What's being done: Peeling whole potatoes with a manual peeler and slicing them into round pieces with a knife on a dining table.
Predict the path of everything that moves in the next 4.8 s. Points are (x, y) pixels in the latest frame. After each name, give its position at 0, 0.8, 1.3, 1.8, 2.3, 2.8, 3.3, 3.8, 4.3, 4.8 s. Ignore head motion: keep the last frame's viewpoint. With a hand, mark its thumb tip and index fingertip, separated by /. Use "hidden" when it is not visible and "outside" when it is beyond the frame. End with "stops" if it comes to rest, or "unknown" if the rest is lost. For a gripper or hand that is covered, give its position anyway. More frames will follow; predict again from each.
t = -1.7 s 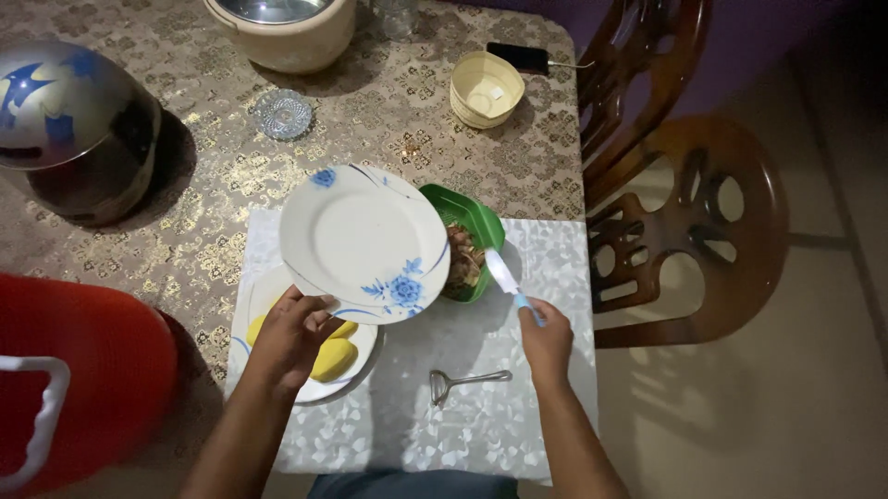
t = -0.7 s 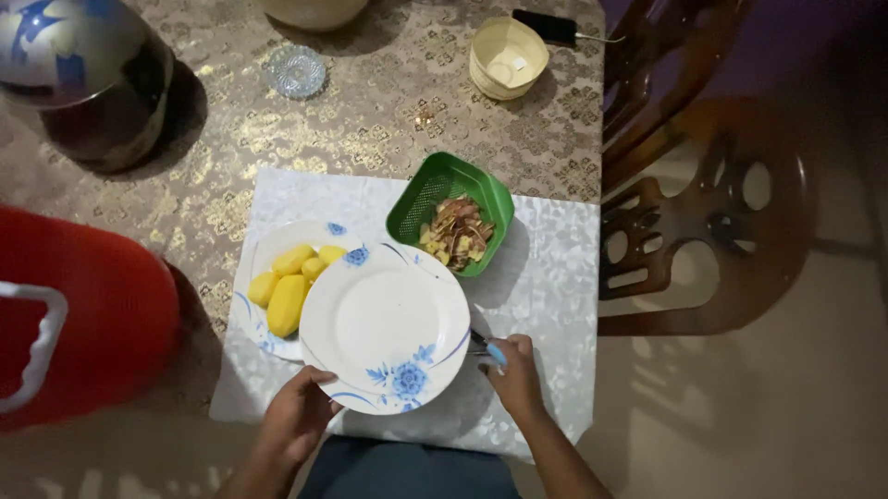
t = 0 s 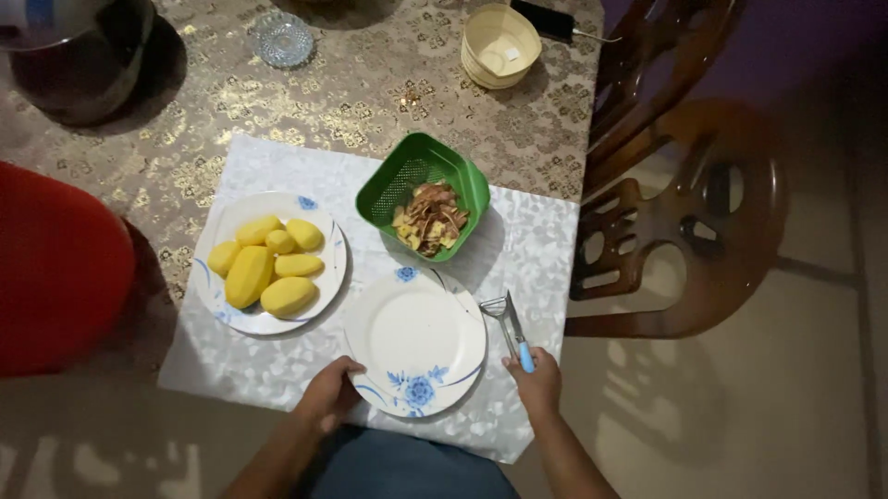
white plate with blue flowers: (415, 341) (419, 347) (416, 348) (416, 348) (416, 348) (416, 348) (416, 347) (414, 338) (410, 323) (410, 323)
knife with blue handle: (519, 335) (527, 340) (457, 337) (468, 336) (508, 307) (463, 233) (478, 226) (472, 260) (440, 295) (427, 304)
metal peeler: (502, 324) (508, 322) (428, 320) (439, 311) (483, 284) (427, 213) (409, 172) stops
green plastic colander with peels: (423, 197) (423, 197) (423, 197) (423, 197) (423, 197) (423, 197) (419, 181) (416, 145) stops
left hand: (360, 365)/(377, 358) (377, 367)/(373, 367) (371, 366)/(374, 360) (373, 367)/(371, 363) (372, 365)/(374, 364) (371, 361)/(373, 357) (358, 366)/(371, 364) (359, 354)/(364, 338) (334, 337)/(333, 310) (288, 313)/(294, 281)
right hand: (504, 360)/(519, 360) (508, 358)/(523, 359) (459, 356)/(471, 349) (473, 351)/(484, 342) (497, 320)/(511, 323) (448, 237)/(468, 237) (448, 235)/(446, 236) (451, 260)/(448, 262) (428, 317)/(430, 312) (418, 329)/(419, 315)

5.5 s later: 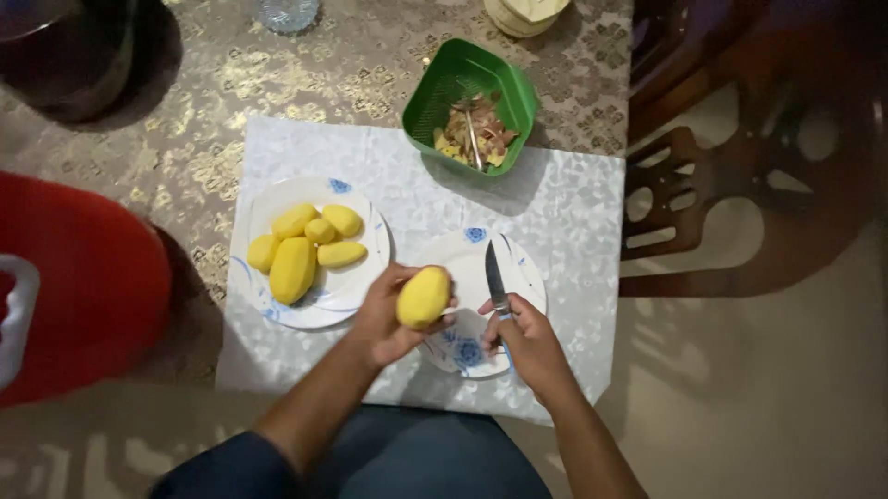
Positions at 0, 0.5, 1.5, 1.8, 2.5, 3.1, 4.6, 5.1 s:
knife with blue handle: (497, 288) (502, 299) (502, 301) (499, 303) (487, 316) (485, 326) (513, 297) (495, 296)
peeled oval potato: (423, 297) (461, 308) (474, 314) (476, 314) (477, 307) (475, 305) (456, 314) (444, 313)
small potato end slice: hidden hidden hidden hidden hidden hidden (497, 299) (500, 318)
left hand: (414, 270)/(443, 276) (448, 268)/(485, 276) (471, 274)/(485, 282) (471, 273)/(486, 280) (470, 267)/(480, 277) (466, 262)/(490, 272) (458, 286)/(482, 282) (442, 288)/(465, 285)
right hand: (498, 323)/(482, 315) (475, 346)/(501, 315) (470, 353)/(510, 321) (470, 352)/(510, 324) (470, 340)/(494, 322) (470, 343)/(491, 338) (483, 313)/(497, 322) (467, 347)/(496, 313)

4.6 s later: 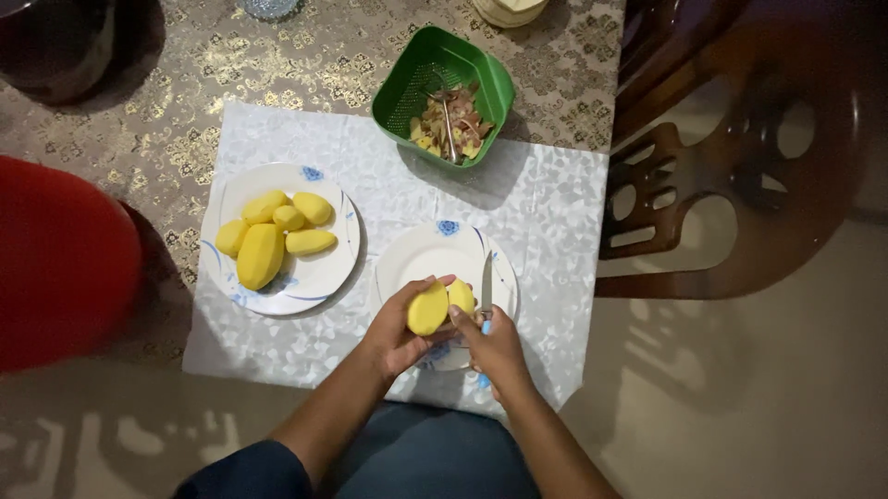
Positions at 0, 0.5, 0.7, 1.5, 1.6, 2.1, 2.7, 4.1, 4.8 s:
knife with blue handle: (487, 297) (464, 293) (457, 290) (453, 291) (454, 294) (450, 303) (453, 317) (435, 314) (439, 333)
peeled oval potato: (427, 309) (414, 307) (418, 313) (425, 315) (425, 315) (431, 311) (437, 305) (433, 285) (421, 279)
small potato end slice: (461, 295) (456, 313) stops
left hand: (429, 279)/(455, 279) (412, 279)/(437, 280) (410, 267)/(457, 283) (422, 269)/(466, 284) (424, 269)/(470, 288) (430, 274)/(450, 283) (433, 257)/(454, 275) (402, 249)/(426, 253) (400, 249)/(409, 256)
right hand: (453, 310)/(468, 321) (427, 341)/(464, 311) (422, 346)/(462, 296) (413, 353)/(461, 296) (415, 354)/(463, 303) (421, 351)/(461, 312) (427, 340)/(457, 318) (434, 317)/(440, 347) (437, 313)/(434, 353)

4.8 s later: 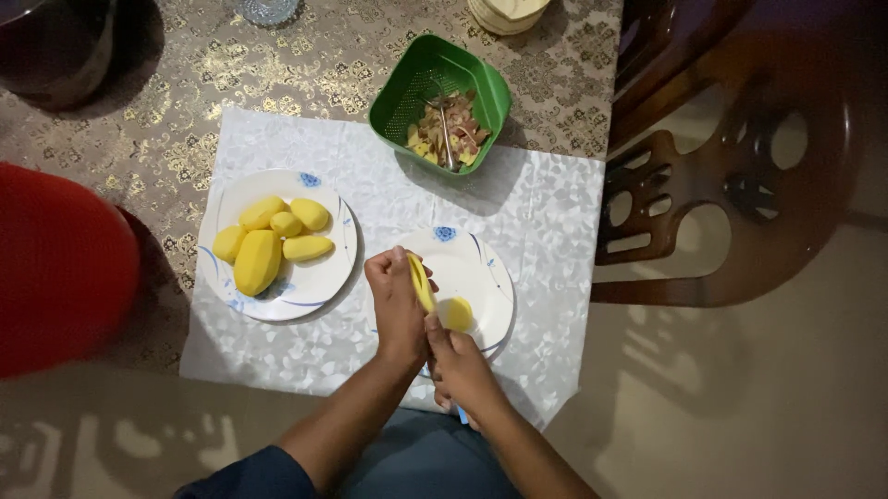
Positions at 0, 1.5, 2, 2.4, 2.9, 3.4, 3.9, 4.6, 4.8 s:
knife with blue handle: (436, 337) (502, 319) (483, 288) (461, 297) (459, 301) (453, 305) (451, 317) (453, 332) (455, 334)
peeled oval potato: (418, 283) (415, 313) (419, 319) (424, 323) (429, 330) (429, 328) (432, 319) (436, 304) (437, 301)
left hand: (397, 252)/(406, 260) (405, 283)/(424, 280) (409, 273)/(435, 290) (415, 270)/(441, 293) (423, 273)/(452, 300) (422, 276)/(439, 295) (419, 271)/(449, 287) (414, 261)/(444, 271) (412, 247)/(461, 262)
right hand: (434, 317)/(431, 356) (470, 314)/(478, 311) (445, 327)/(476, 301) (427, 358)/(473, 292) (427, 365)/(471, 304) (429, 364)/(465, 325) (434, 351)/(464, 335) (432, 341)/(453, 321) (434, 337)/(448, 325)

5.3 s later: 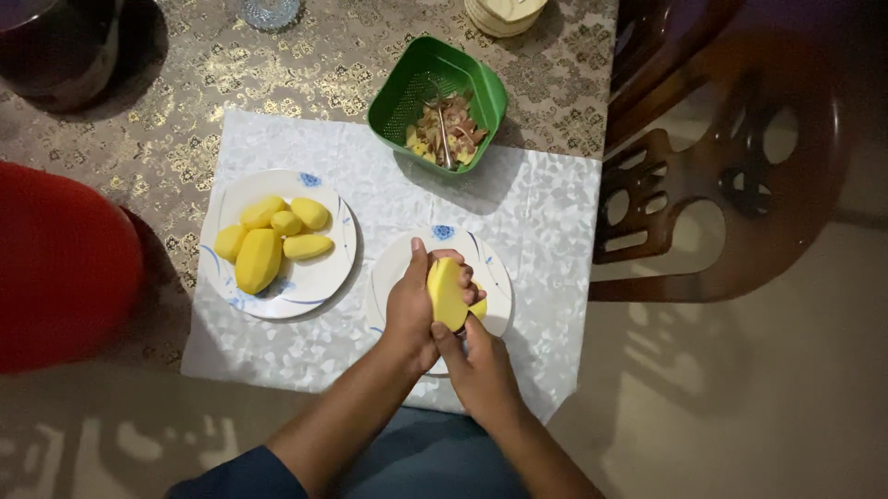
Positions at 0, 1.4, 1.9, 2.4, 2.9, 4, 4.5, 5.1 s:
knife with blue handle: hidden (458, 296) (479, 292) (511, 299) (449, 286) (453, 284) (456, 295) (477, 323)
peeled oval potato: (445, 294) (424, 302) (423, 304) (403, 301) (423, 308) (432, 308) (438, 307) (452, 314)
left hand: (413, 240)/(458, 263) (422, 265)/(431, 275) (420, 275)/(443, 264) (390, 270)/(416, 277) (401, 251)/(427, 286) (408, 247)/(432, 281) (410, 246)/(441, 275) (418, 233)/(486, 291)
right hand: (438, 325)/(445, 327) (420, 333)/(451, 313) (455, 312)/(459, 306) (481, 310)/(496, 311) (424, 343)/(463, 299) (427, 343)/(470, 303) (434, 342)/(468, 308) (441, 341)/(463, 318)

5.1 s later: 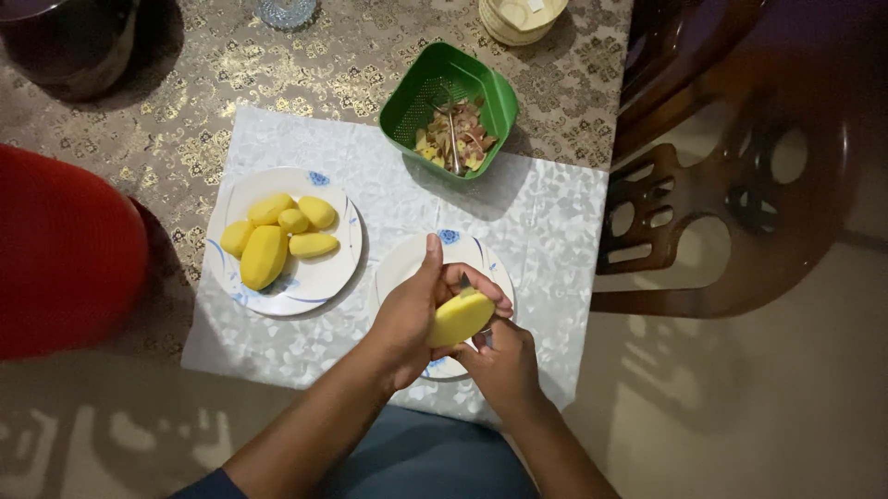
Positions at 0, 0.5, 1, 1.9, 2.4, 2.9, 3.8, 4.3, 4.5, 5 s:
knife with blue handle: (481, 327) (480, 339) (478, 322) (465, 328) (472, 312) (479, 295) (506, 310) (485, 317) (482, 318) (465, 283)
peeled oval potato: (459, 317) (477, 326) (476, 314) (458, 296) (448, 283) (434, 296) (433, 318) (445, 300) (441, 299) (437, 297)
left hand: (429, 235)/(494, 296) (454, 240)/(512, 313) (443, 230)/(507, 290) (453, 227)/(494, 276) (424, 237)/(454, 267) (417, 252)/(439, 278) (440, 319)/(433, 296) (446, 303)/(444, 286) (433, 282)/(446, 276) (409, 260)/(461, 261)
right hand: (445, 344)/(467, 322) (448, 343)/(461, 308) (453, 336)/(466, 319) (446, 341)/(450, 331) (462, 314)/(462, 357) (440, 320)/(454, 310) (484, 312)/(483, 314) (461, 311)/(460, 312) (458, 309)/(455, 312) (428, 326)/(472, 317)

